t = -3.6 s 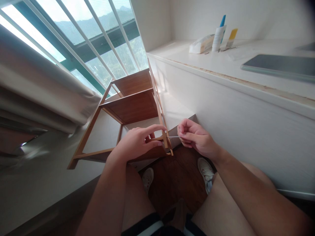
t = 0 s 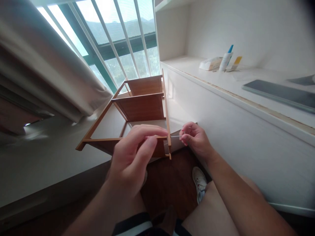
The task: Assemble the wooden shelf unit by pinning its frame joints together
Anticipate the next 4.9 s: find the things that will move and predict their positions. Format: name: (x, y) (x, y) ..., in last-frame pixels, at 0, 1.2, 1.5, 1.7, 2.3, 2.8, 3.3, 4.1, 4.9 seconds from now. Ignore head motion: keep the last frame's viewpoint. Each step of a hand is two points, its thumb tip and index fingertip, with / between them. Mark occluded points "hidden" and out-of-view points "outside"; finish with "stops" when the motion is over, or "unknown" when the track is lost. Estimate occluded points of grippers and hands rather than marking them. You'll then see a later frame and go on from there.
left hand: (154, 139)/(167, 135) (174, 140)/(172, 131) (178, 145)/(171, 130) stops
right hand: (182, 136)/(184, 132) (182, 137)/(183, 132) (182, 137)/(183, 132) (181, 137)/(184, 133) (182, 136)/(185, 136) (185, 135)/(187, 136) (183, 139)/(185, 137) (185, 138)/(182, 138) (185, 137)/(182, 137)

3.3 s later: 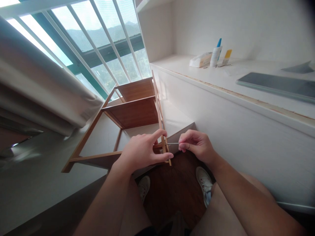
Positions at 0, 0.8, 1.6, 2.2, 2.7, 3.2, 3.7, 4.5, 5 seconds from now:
right hand: (180, 147)/(182, 144) (182, 146)/(178, 147) (182, 145)/(179, 146) (178, 144)/(180, 145) (177, 143)/(180, 145) (182, 140)/(183, 141) (179, 146)/(182, 147) (180, 145)/(179, 146) (178, 143)/(180, 146)

